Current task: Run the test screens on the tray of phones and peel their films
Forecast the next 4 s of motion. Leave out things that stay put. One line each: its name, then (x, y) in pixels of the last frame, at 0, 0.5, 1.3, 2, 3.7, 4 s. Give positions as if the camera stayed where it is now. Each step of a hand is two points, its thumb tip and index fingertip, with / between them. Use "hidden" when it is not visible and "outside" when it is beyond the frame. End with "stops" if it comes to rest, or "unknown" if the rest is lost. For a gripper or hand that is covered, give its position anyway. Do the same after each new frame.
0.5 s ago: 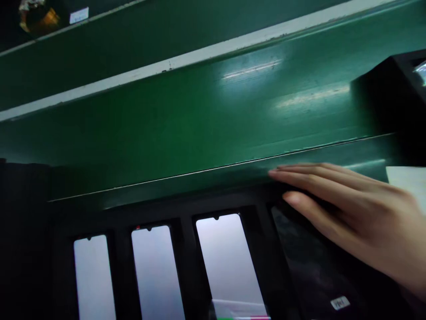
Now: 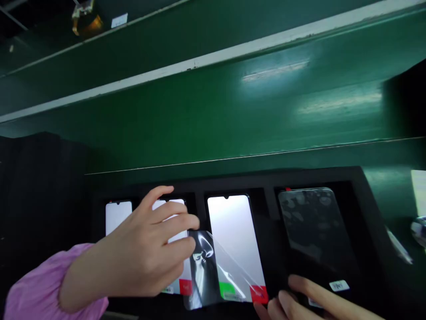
clear screen film with barcode: (216, 267) (235, 251) (229, 209) (222, 222) (235, 233) (235, 233)
clear screen film with barcode: (173, 244) (173, 244) (173, 244) (173, 244) (147, 261) (173, 240)
left hand: (184, 240)/(188, 249) (194, 217)/(208, 211) (146, 211)/(151, 202) (148, 275)/(167, 281) (95, 244)/(117, 258) (111, 217)/(126, 211)

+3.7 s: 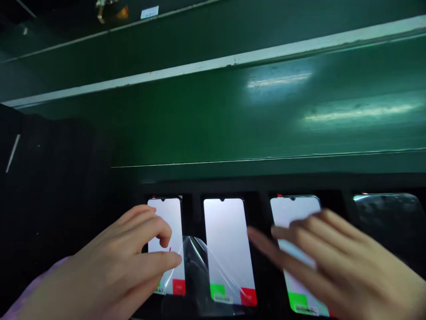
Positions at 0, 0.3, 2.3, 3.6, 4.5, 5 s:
clear screen film with barcode: (203, 271) (221, 247) stops
clear screen film with barcode: (166, 246) (166, 246) (161, 242) (150, 206) (146, 240) (147, 235)
left hand: (152, 249)/(179, 266) (166, 218)/(180, 211) (128, 205)/(146, 200) (114, 260)/(125, 242) (113, 319)/(120, 292) (123, 313)/(125, 293)
right hand: (271, 265)/(245, 251) (252, 306)/(248, 303) unknown

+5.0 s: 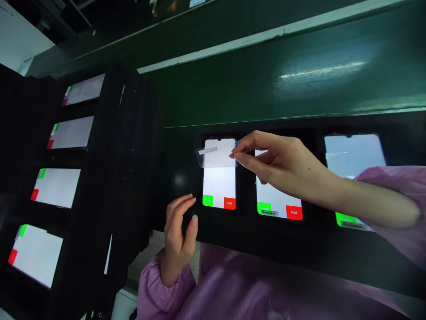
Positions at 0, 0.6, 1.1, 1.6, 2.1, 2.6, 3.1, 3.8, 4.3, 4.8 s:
clear screen film with barcode: (216, 156) (223, 171) stops
left hand: (192, 215)/(195, 200) (198, 224)/(202, 202) (209, 221)/(208, 200) (252, 190)/(253, 167) (265, 187)/(276, 162) (200, 197)/(193, 177) (199, 194)/(201, 176) (191, 210)/(196, 189) (209, 151)/(212, 141) (198, 198)/(198, 181)
right hand: (233, 156)/(235, 158) (286, 235)/(269, 212) outside (420, 196)/(388, 175) (410, 197)/outside (406, 218)/outside unknown

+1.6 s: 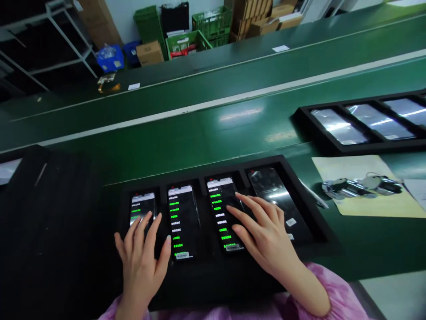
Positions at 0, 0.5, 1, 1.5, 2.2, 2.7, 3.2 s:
left hand: (165, 238)/(161, 217) (176, 231)/(177, 209) (123, 258)/(116, 238) (121, 255)/(123, 235) (115, 276)/(119, 250) (132, 208)/(138, 196) (119, 261)/(122, 241)
right hand: (237, 220)/(229, 208) (239, 220)/(236, 195) (236, 237)/(229, 212) unknown

